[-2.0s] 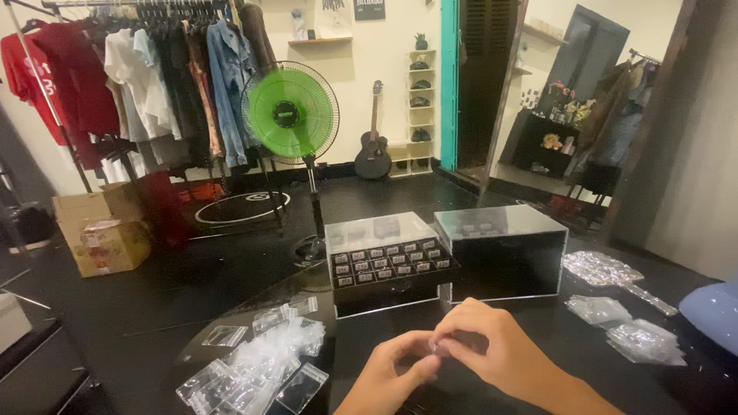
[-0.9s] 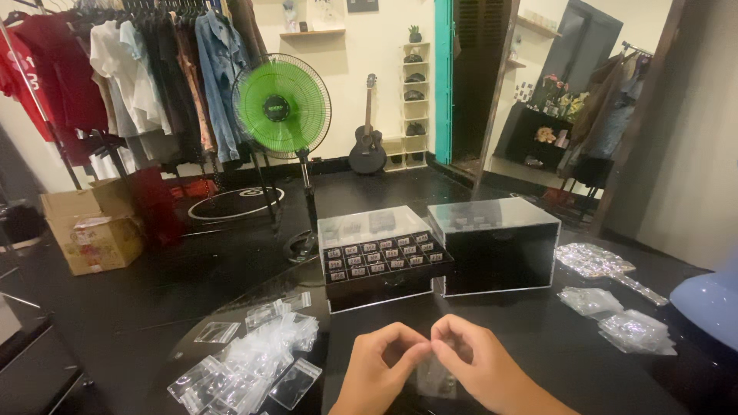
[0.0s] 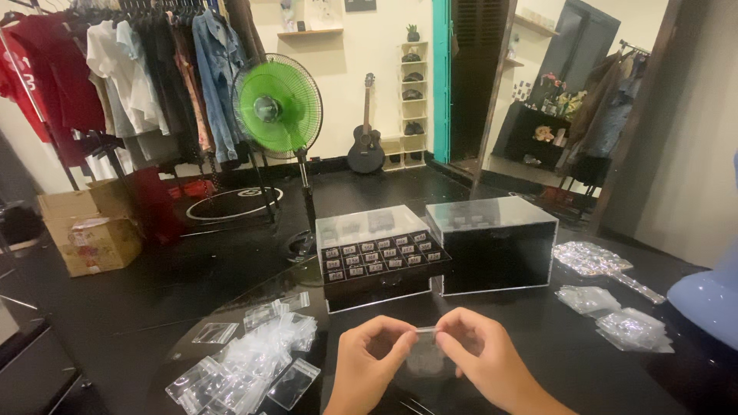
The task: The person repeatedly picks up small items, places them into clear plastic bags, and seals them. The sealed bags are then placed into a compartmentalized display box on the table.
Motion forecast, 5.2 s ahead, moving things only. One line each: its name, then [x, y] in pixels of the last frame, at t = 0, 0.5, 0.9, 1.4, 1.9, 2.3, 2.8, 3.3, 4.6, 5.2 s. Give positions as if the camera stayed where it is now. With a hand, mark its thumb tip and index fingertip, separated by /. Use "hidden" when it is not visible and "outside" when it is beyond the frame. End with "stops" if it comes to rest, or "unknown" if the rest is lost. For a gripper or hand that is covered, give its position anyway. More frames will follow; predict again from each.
small clear zip bag: [426, 353] [422, 363] [429, 360] [423, 362] [425, 368] [420, 362] [425, 370] [427, 367] [632, 306] [630, 330]
left hand: [414, 335]/[417, 339] [415, 341]/[419, 348] [423, 343]/[425, 346] [417, 338]/[417, 348] [419, 344]/[429, 344] [410, 341]/[410, 351] [416, 348]/[419, 358] [423, 342]/[424, 351] [411, 354]/[419, 350] [412, 365]/[420, 360]
right hand: [438, 336]/[436, 343] [434, 342]/[432, 353] [435, 340]/[432, 339] [430, 345]/[435, 357] [436, 340]/[439, 351] [436, 341]/[439, 351] [433, 347]/[434, 355] [435, 341]/[444, 351] [638, 300]/[642, 309] [627, 323]/[635, 311]

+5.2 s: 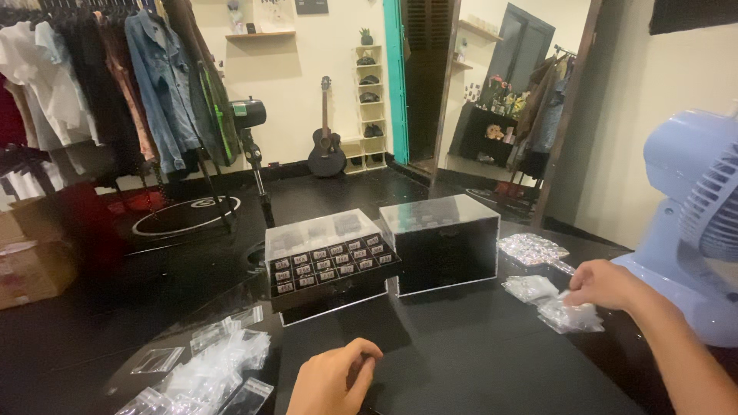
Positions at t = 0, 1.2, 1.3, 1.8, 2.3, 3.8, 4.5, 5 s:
small clear zip bag: hidden hidden hidden [224, 394] [369, 375] [393, 366] [393, 374] [386, 363]
left hand: [370, 366]/[377, 361] [228, 394]/[222, 370] [229, 391]/[219, 370] [237, 389]/[243, 373] [356, 365]/[366, 360] [381, 360]/[392, 361] [390, 368]/[392, 357] [396, 374]/[389, 344]
right hand: [566, 304]/[572, 293] [434, 372]/[440, 381] [433, 370]/[442, 381] [430, 374]/[439, 386] [379, 365]/[375, 376] [403, 357]/[398, 363] [394, 369]/[401, 373] [399, 360]/[404, 364]

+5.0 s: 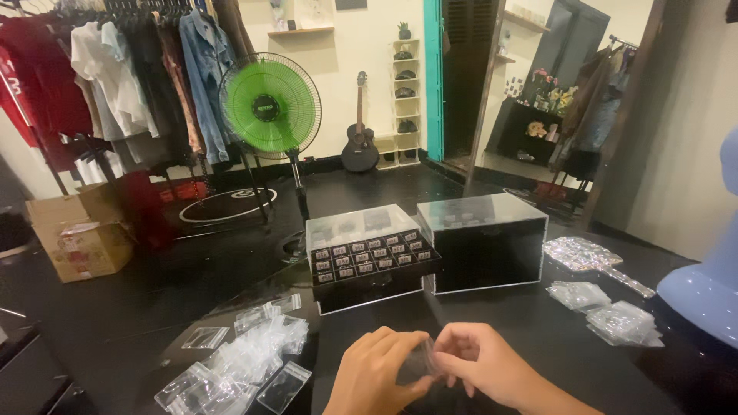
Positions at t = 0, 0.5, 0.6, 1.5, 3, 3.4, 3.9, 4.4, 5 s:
small clear zip bag: [420, 361] [411, 353] [410, 353] [402, 345] [397, 347] [395, 348] [397, 346] [396, 358] [411, 386]
small metal jewelry piece: hidden hidden hidden hidden hidden [372, 253] [406, 335] hidden hidden
left hand: [430, 373]/[424, 342] [428, 367]/[418, 337] [427, 365]/[415, 337] [418, 355]/[406, 336] [415, 357]/[400, 341] [414, 357]/[398, 342] [416, 357]/[399, 340] [430, 378]/[400, 349] [405, 354]/[396, 363]
right hand: [433, 359]/[438, 363] [404, 262]/[402, 264] [388, 245]/[390, 249] [381, 243]/[385, 249] [376, 252]/[374, 251] [371, 254]/[375, 258] [404, 327]/[410, 329] [406, 348]/[409, 349] [412, 352]/[415, 360]

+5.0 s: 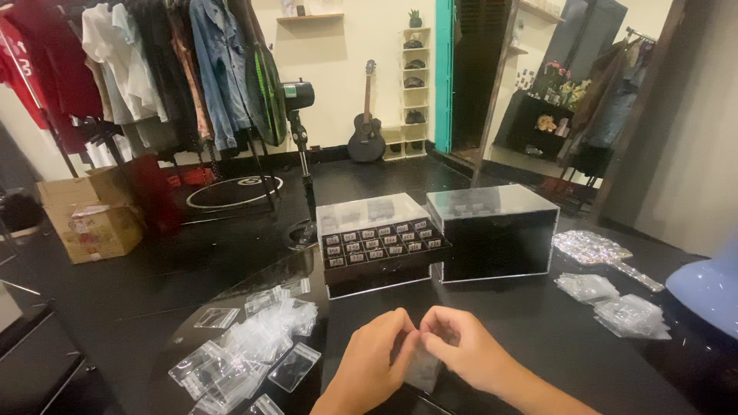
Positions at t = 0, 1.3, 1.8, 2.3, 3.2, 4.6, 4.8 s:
small clear zip bag: [422, 368] [426, 352] [418, 350] [419, 343] [421, 361] [416, 354] [414, 350]
left hand: [417, 338]/[408, 346] [411, 332]/[410, 348] [407, 330]/[405, 344] [405, 331]/[409, 339] [412, 337]/[404, 343] [411, 331]/[414, 340] [411, 327]/[417, 332]
right hand: [423, 336]/[426, 344] [426, 321]/[430, 333] [430, 327]/[427, 335] [434, 327]/[429, 328] [421, 334]/[424, 341] stops

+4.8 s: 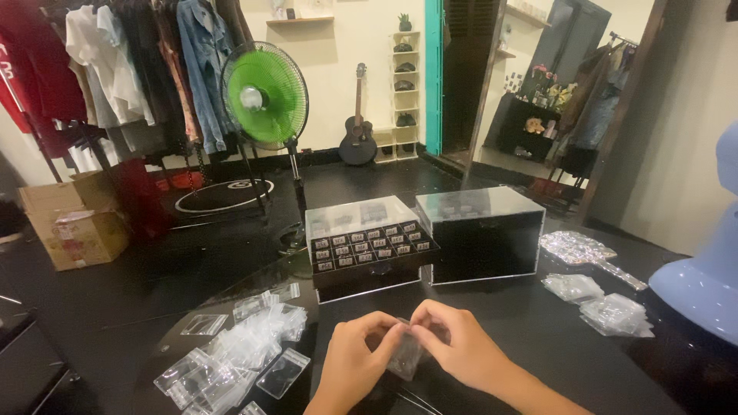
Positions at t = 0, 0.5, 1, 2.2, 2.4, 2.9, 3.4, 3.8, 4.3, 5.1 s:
small clear zip bag: [405, 352] [409, 338] [434, 322] [614, 309] stops
small clear zip bag: hidden hidden hidden [297, 361] [291, 370] [381, 371] [412, 355] [422, 357] [417, 339] [410, 335]
left hand: [402, 329]/[408, 334] [414, 336]/[406, 344] [397, 328]/[402, 332] [290, 348]/[294, 350] [294, 366]/[284, 362] [399, 357]/[398, 359] [410, 336]/[418, 337] [398, 344]/[420, 342] [439, 358]/[427, 323] [416, 343]/[417, 329]
right hand: [412, 329]/[416, 338] [415, 328]/[421, 336] [445, 308]/[444, 312] [428, 334]/[432, 342] [428, 353]/[430, 360] [415, 345]/[405, 343] [426, 334]/[427, 350] [425, 348]/[432, 357] [432, 346]/[439, 345] [393, 232]/[396, 238]

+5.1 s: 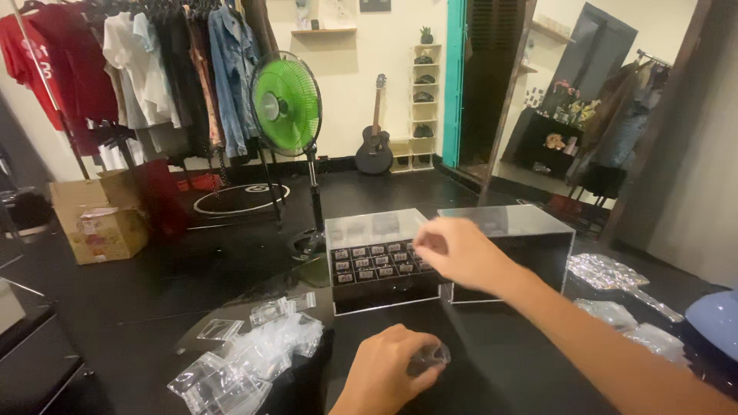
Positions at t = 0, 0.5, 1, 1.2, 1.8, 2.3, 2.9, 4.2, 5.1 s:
small clear zip bag: [430, 357] [428, 355] [427, 354] [422, 341] [416, 345] [439, 355] [440, 372] [434, 371] [444, 386]
small metal jewelry piece: hidden hidden hidden [403, 241] [426, 333] hidden hidden hidden hidden
left hand: [436, 367]/[438, 352] [437, 370]/[434, 350] [434, 367]/[433, 350] [434, 354]/[427, 336] [437, 352]/[422, 343] [444, 353]/[429, 338] [436, 353]/[430, 357] [427, 346]/[426, 359] [441, 359]/[431, 367]
right hand: [417, 249]/[419, 255] [401, 252]/[397, 252] [399, 248]/[400, 250] [404, 239]/[408, 243] [431, 337]/[434, 341] [442, 331]/[441, 345] [443, 351]/[446, 360] [451, 352]/[449, 360] [447, 360]/[454, 371]

